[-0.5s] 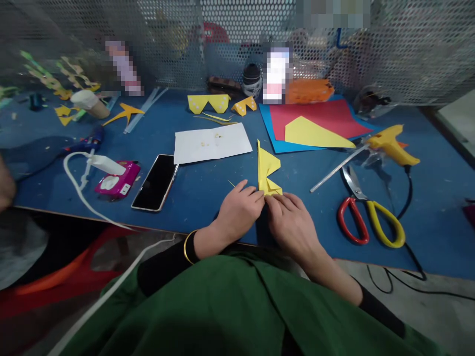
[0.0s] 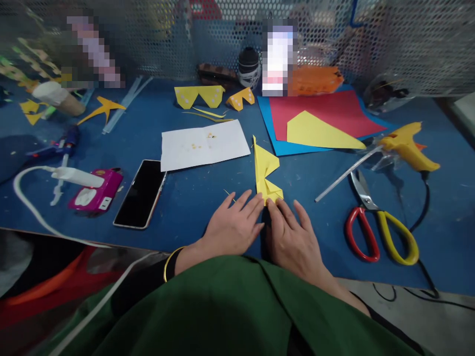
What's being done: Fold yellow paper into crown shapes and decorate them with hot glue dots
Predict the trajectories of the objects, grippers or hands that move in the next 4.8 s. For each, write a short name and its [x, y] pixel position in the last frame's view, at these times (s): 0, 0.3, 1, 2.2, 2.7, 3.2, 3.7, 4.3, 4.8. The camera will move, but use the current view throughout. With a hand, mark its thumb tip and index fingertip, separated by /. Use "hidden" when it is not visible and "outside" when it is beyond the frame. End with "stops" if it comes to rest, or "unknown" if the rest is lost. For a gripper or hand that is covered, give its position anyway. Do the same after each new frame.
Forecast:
folded yellow paper glasses shape: [264, 176] [265, 176] [265, 177] [267, 175] [267, 176] [266, 175] [266, 176] [268, 180] [275, 184]
left hand: [262, 222]/[264, 201] [263, 223]/[265, 202] [263, 223]/[263, 204] [262, 222]/[263, 205] [263, 220]/[264, 205] [264, 223]/[264, 204] [266, 225]/[263, 205] [260, 207]/[265, 197] [264, 207]/[262, 211]
right hand: [273, 225]/[267, 204] [273, 224]/[272, 203] [268, 225]/[270, 204] [266, 228]/[263, 205] [270, 226]/[269, 204] [267, 227]/[264, 205] [271, 225]/[273, 205] [282, 220]/[279, 200] [282, 223]/[275, 204]

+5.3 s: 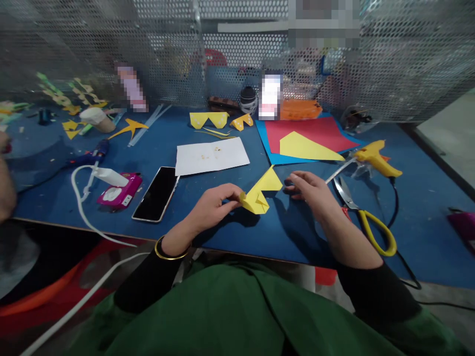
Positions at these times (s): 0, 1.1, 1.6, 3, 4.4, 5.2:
folded yellow paper glasses shape: [260, 192] [254, 208] [248, 204] [249, 191] stops
left hand: [239, 201]/[242, 204] [225, 215]/[224, 215] [218, 198]/[220, 197] [269, 226]/[269, 204] [269, 214]/[268, 211] [262, 213]/[258, 220]
right hand: [290, 174]/[291, 173] [282, 182]/[285, 180] [274, 194]/[273, 195] [279, 226]/[272, 213] [279, 217]/[276, 221] [270, 216]/[267, 219]

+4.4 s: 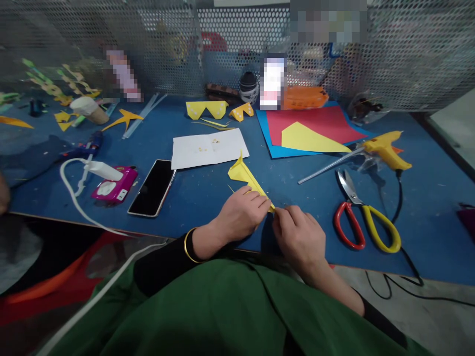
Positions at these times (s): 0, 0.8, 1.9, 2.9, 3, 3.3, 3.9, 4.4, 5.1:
folded yellow paper glasses shape: [250, 184] [251, 184] [261, 184] [262, 181] [262, 182] [262, 181] [261, 181] [260, 179] [263, 175]
left hand: [268, 209]/[267, 207] [260, 208]/[257, 215] [255, 206]/[254, 207] [256, 203]/[252, 205] [257, 203]/[252, 205] [260, 205]/[258, 204] [265, 225]/[266, 204] [264, 214]/[267, 202] [263, 211]/[267, 201]
right hand: [278, 213]/[276, 217] [268, 211]/[266, 214] [268, 206]/[268, 210] [269, 203]/[271, 208] [270, 203]/[271, 205] [269, 203]/[271, 204] [277, 214]/[264, 195] [272, 209]/[264, 193] [273, 210]/[265, 194]

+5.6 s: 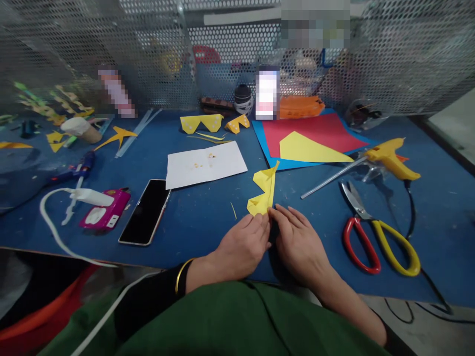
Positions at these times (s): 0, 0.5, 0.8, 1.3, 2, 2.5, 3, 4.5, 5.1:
left hand: [273, 241]/[271, 221] [275, 244]/[273, 222] [264, 242]/[262, 221] [278, 250]/[274, 222] [270, 249]/[270, 222] [274, 250]/[271, 224] [272, 249]/[269, 226] [274, 250]/[271, 224] [265, 247]/[259, 221]
right hand: [282, 231]/[270, 213] [281, 230]/[270, 212] [282, 231]/[269, 212] [283, 231]/[270, 210] [280, 234]/[267, 218] [281, 224]/[272, 212] [274, 225]/[268, 221] [285, 223]/[272, 210] [278, 228]/[267, 213]

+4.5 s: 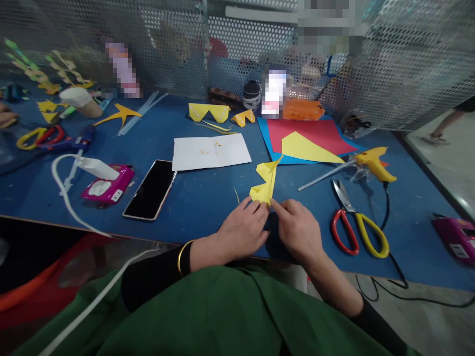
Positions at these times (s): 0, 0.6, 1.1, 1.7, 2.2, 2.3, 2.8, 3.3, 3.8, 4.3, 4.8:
folded yellow paper glasses shape: [266, 183] [265, 184] [265, 183] [264, 183] [266, 184] [265, 184] [266, 184] [264, 181] [253, 188] [252, 190] [259, 188]
left hand: [270, 232]/[269, 210] [263, 229]/[259, 206] [263, 228]/[259, 205] [265, 226]/[266, 205] [267, 227]/[266, 206] [267, 228]/[265, 205] [262, 213]/[264, 196] [257, 201]/[259, 202] [235, 173]/[233, 180] [233, 168]/[236, 178] [236, 180]/[242, 169]
right hand: [282, 210]/[270, 198] [275, 214]/[266, 201] [274, 214]/[265, 201] [268, 220]/[263, 212] [269, 218]/[264, 212] [270, 218]/[264, 211] [277, 206]/[274, 200] [272, 192]/[271, 196] [276, 176]/[272, 157] [275, 191]/[275, 192] [284, 188]/[283, 193]

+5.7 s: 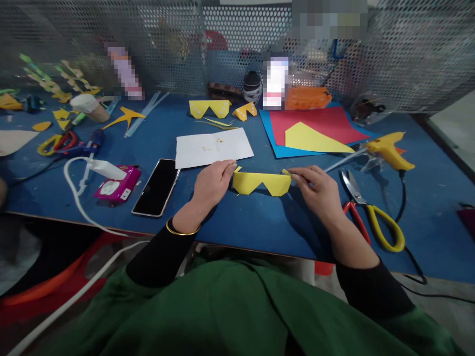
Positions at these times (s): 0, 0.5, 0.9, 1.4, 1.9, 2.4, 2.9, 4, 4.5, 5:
folded yellow paper glasses shape: [261, 182] [261, 184] [261, 183] [262, 183] [262, 183] [262, 184] [265, 189] [262, 205] stops
left hand: [234, 165]/[237, 164] [239, 177]/[241, 179] [237, 169]/[239, 168] [230, 165]/[233, 167] [232, 166]/[233, 172] [243, 178]/[241, 179] [240, 188]/[245, 185] [249, 212]/[255, 208] [273, 255]/[273, 209] [273, 251]/[269, 211]
right hand: [294, 175]/[286, 172] [289, 179]/[283, 176] [293, 176]/[287, 175] [300, 172]/[293, 173] [298, 174]/[291, 174] [289, 179]/[284, 177] [290, 196]/[290, 187] [282, 223]/[274, 213] [273, 232]/[269, 209] [272, 186]/[272, 176]

